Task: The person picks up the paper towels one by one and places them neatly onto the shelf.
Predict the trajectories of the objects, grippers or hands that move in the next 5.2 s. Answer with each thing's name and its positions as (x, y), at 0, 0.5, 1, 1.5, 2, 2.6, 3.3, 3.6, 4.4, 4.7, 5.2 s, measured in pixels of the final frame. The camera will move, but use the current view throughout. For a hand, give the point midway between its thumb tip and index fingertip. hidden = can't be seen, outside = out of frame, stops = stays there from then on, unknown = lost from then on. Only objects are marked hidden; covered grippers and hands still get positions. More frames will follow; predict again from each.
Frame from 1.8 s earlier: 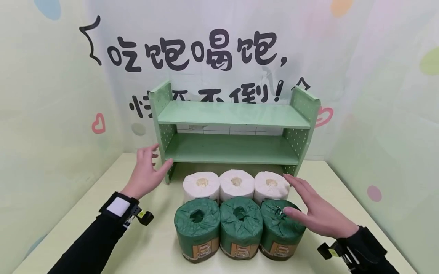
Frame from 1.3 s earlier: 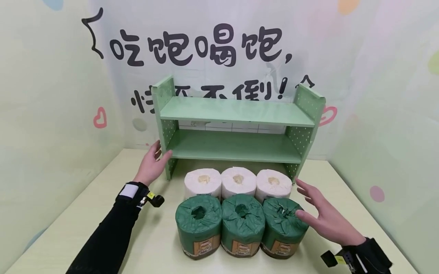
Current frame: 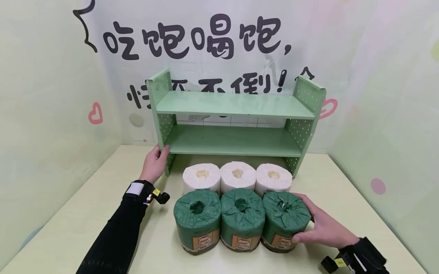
green-wrapped paper roll: (284, 221) (285, 221) (286, 222) (286, 222) (288, 222) (294, 222) (300, 208) (298, 193) (283, 157) (281, 151) (281, 144)
right hand: (283, 215) (284, 216) (284, 216) (284, 216) (287, 215) (293, 213) (300, 196) (298, 181) (285, 148) (283, 141) (282, 137)

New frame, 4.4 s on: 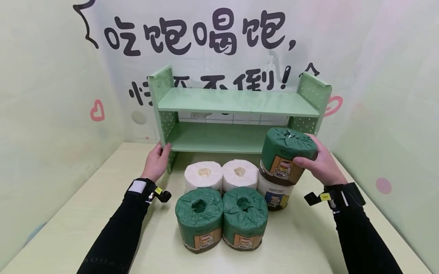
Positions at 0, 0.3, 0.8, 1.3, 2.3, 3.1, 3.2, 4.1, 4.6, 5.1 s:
green-wrapped paper roll: (287, 156) (285, 150) (285, 142) (286, 141) (285, 136) (281, 132) (280, 131) stops
right hand: (288, 147) (287, 140) (286, 135) (290, 135) (291, 138) (284, 138) (284, 137) (282, 138) (281, 138) (272, 152)

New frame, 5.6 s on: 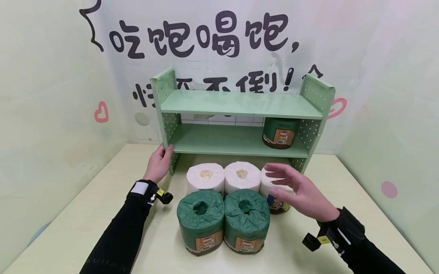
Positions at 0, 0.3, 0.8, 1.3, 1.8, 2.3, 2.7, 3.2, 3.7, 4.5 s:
green-wrapped paper roll: (247, 221) (247, 221) (247, 221) (247, 221) (247, 221) (248, 223) (249, 224) (250, 224) (252, 223) (259, 204)
right hand: (263, 178) (258, 194) (252, 208) (246, 216) (245, 217) (246, 216) (247, 216) (249, 216) (251, 212) (259, 194)

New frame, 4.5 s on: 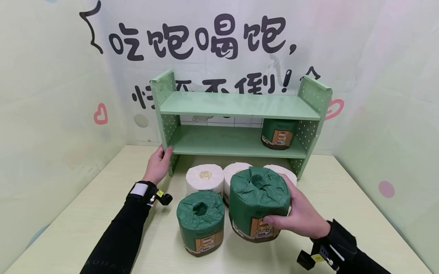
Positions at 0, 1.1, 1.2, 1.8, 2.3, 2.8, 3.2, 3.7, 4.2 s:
green-wrapped paper roll: (258, 204) (265, 161) (264, 159) (257, 150) (251, 145) (251, 139) (249, 136) (248, 135) (247, 133)
right hand: (258, 194) (267, 153) (266, 152) (258, 142) (252, 137) (254, 134) (253, 132) stops

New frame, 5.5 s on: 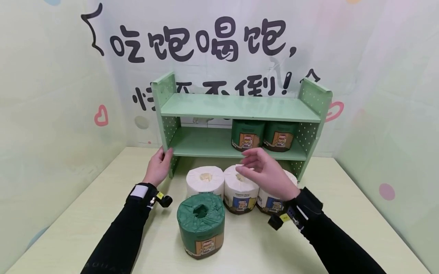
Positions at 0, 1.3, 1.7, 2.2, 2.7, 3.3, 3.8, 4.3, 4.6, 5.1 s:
green-wrapped paper roll: (201, 225) (201, 225) (202, 225) (202, 227) (201, 232) (204, 226) (210, 212) (211, 196) (210, 183) (214, 162)
right hand: (233, 163) (205, 211) (202, 216) (201, 216) (200, 220) (202, 215) (209, 202) (210, 186) (208, 173) (213, 151)

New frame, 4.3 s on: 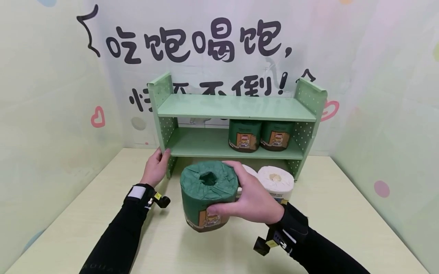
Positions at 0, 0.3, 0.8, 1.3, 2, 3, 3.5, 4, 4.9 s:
green-wrapped paper roll: (209, 196) (207, 183) (211, 161) (215, 150) (213, 145) (209, 138) (202, 135) stops
right hand: (208, 186) (205, 173) (210, 151) (214, 139) (215, 135) (212, 130) (209, 135) (203, 142) (215, 144)

